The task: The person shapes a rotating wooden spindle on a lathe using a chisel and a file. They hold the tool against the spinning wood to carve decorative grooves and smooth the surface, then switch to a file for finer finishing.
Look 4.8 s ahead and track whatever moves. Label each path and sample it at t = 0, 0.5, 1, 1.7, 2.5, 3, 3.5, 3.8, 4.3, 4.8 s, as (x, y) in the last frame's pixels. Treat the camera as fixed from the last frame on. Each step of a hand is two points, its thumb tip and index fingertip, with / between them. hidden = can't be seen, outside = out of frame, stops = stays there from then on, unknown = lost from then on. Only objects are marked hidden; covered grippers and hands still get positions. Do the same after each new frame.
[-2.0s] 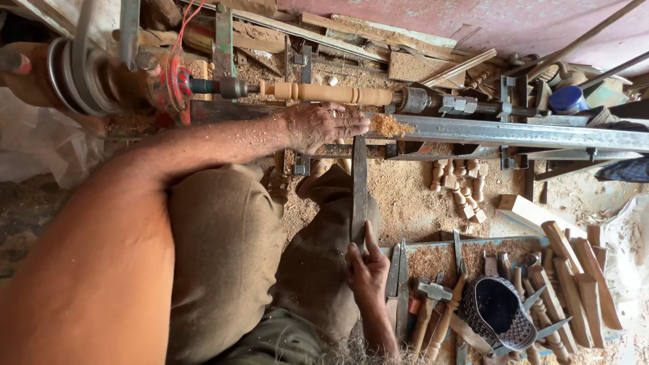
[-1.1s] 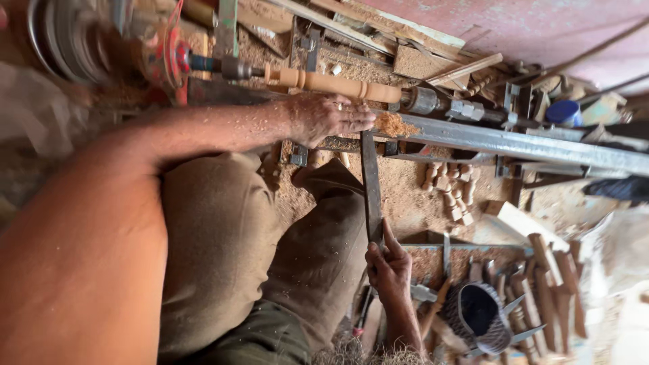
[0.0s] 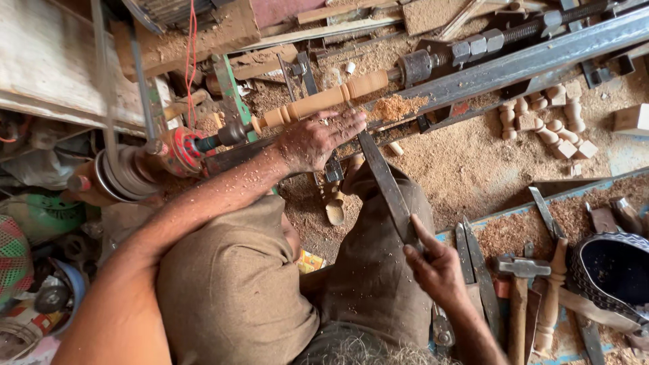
long flat steel chisel: (386, 187) (397, 179) (385, 187) (371, 189) (373, 184) (379, 186) (373, 187) stops
right hand: (405, 251)/(413, 218) (424, 242)/(426, 208) (409, 249)/(413, 216) (384, 253)/(394, 222) (386, 247)/(397, 215) (398, 247)/(405, 214) (387, 253)/(396, 222) (379, 253)/(393, 223) stops

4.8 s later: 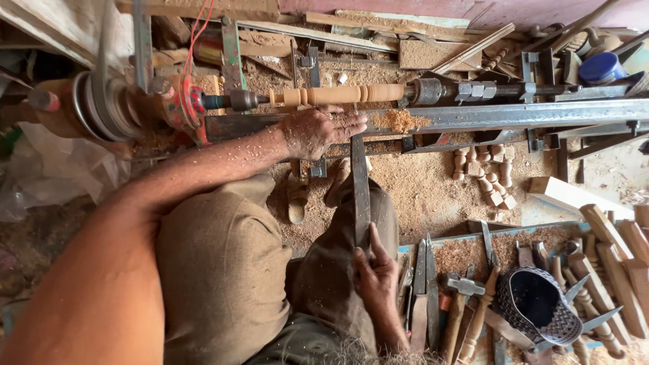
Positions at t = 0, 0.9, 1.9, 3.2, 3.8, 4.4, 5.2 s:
long flat steel chisel: (361, 190) (389, 180) (361, 187) (375, 182) (375, 182) (406, 165) (405, 166)
left hand: (324, 133)/(367, 124) (336, 136)/(371, 120) (340, 128)/(374, 118) (351, 122)/(375, 115) (356, 127)/(373, 115) (350, 126)/(376, 112) (336, 119)/(371, 117)
right hand: (356, 251)/(369, 225) (411, 238)/(413, 210) (353, 250)/(369, 221) (379, 244)/(387, 217) (380, 245)/(386, 217) (441, 218)/(436, 193) (442, 213)/(436, 190)

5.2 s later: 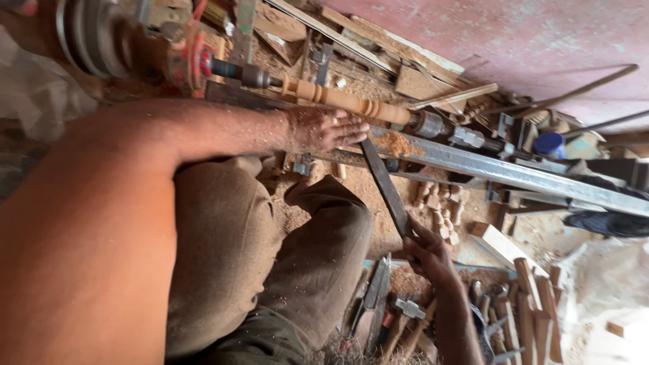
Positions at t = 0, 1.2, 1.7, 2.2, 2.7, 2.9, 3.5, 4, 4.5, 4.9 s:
long flat steel chisel: (385, 189) (366, 188) (329, 191) (364, 185) (336, 192) (322, 191) (351, 190) (338, 191) (325, 191) (354, 193)
left hand: (333, 126)/(368, 135) (321, 127)/(350, 130) (316, 125)/(350, 128) (318, 132)/(348, 128) (314, 130)/(346, 129) (312, 127)/(347, 128) (322, 126)/(354, 130) (320, 129)/(356, 131) (318, 125)/(359, 131) (324, 131)/(364, 129)
right hand: (406, 241)/(406, 217) (382, 243)/(382, 220) (313, 252)/(332, 229) (380, 243)/(380, 221) (328, 253)/(342, 228) (299, 251)/(320, 227) (352, 253)/(360, 230) (321, 256)/(335, 231) (295, 244)/(320, 225) (348, 257)/(358, 230)

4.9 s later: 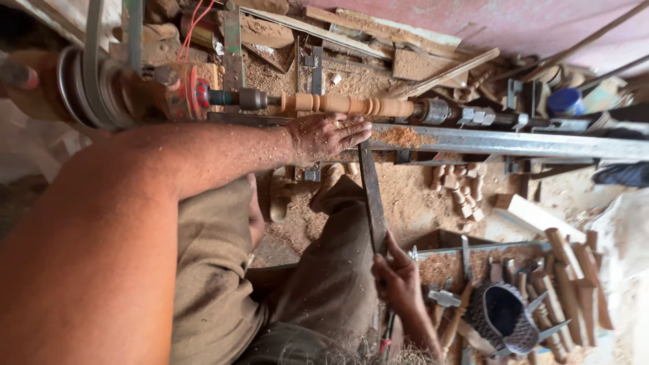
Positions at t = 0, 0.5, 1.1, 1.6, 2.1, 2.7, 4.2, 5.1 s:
long flat steel chisel: (372, 195) (389, 187) (383, 189) (361, 199) (339, 199) (380, 189) (343, 198) (376, 187)
left hand: (332, 138)/(372, 129) (333, 138)/(370, 128) (323, 133)/(363, 135) (324, 135)/(358, 135) (318, 135)/(357, 134) (321, 137)/(357, 134) (305, 139)/(352, 131) (321, 140)/(351, 132)
right hand: (377, 259)/(383, 230) (410, 243)/(410, 221) (407, 241)/(402, 223) (367, 262)/(375, 235) (322, 260)/(338, 234) (402, 244)/(399, 220) (336, 262)/(349, 235) (399, 242)/(395, 220)

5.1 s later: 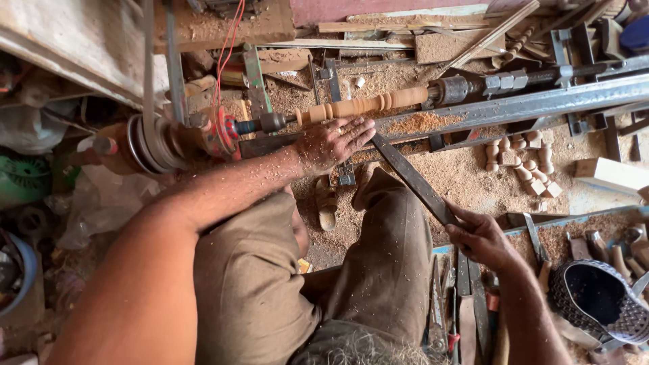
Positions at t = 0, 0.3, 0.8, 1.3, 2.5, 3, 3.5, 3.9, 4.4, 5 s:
long flat steel chisel: (411, 177) (397, 187) (398, 187) (399, 188) (386, 192) (432, 202) (440, 188) (434, 187) (427, 190) (427, 189)
left hand: (347, 143)/(373, 129) (343, 145)/(374, 128) (346, 141)/(376, 127) (352, 136)/(380, 126) (353, 138)/(376, 127) (381, 174)/(416, 145) (389, 138)/(420, 130) (385, 154)/(417, 130) (384, 131)/(418, 130) (384, 135)/(415, 129)
right hand: (448, 230)/(441, 207) (423, 248)/(422, 224) (424, 247)/(423, 224) (420, 250)/(421, 223) (395, 254)/(402, 225) (439, 259)/(452, 230) (459, 246)/(465, 218) (450, 248)/(455, 221) (440, 250)/(443, 224) (440, 249)/(447, 221)

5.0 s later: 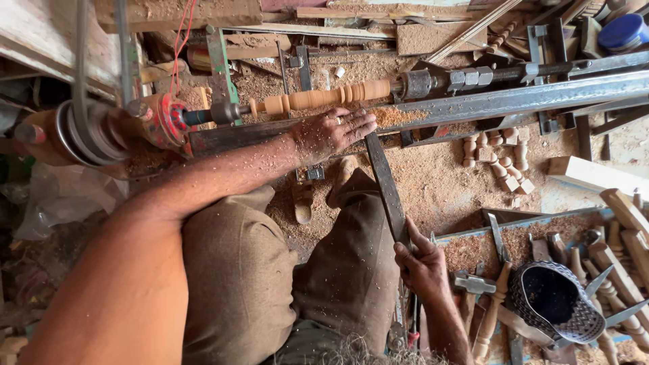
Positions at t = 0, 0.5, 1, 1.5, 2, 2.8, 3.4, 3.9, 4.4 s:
long flat steel chisel: (386, 187) (368, 189) (352, 190) (383, 188) (394, 184) (405, 175) (369, 193) (350, 194) (353, 194)
left hand: (345, 129)/(376, 125) (344, 126)/(373, 122) (346, 126)/(374, 121) (343, 125)/(374, 124) (344, 131)/(374, 123) (344, 131)/(372, 121) (336, 134)/(358, 126) (332, 141)/(353, 123) (333, 140)/(353, 124)
right hand: (396, 248)/(406, 219) (365, 250)/(378, 223) (336, 247)/(357, 220) (394, 252)/(402, 224) (413, 245)/(417, 216) (434, 229)/(430, 204) (379, 258)/(388, 231) (345, 258)/(362, 231) (350, 259)/(364, 231)

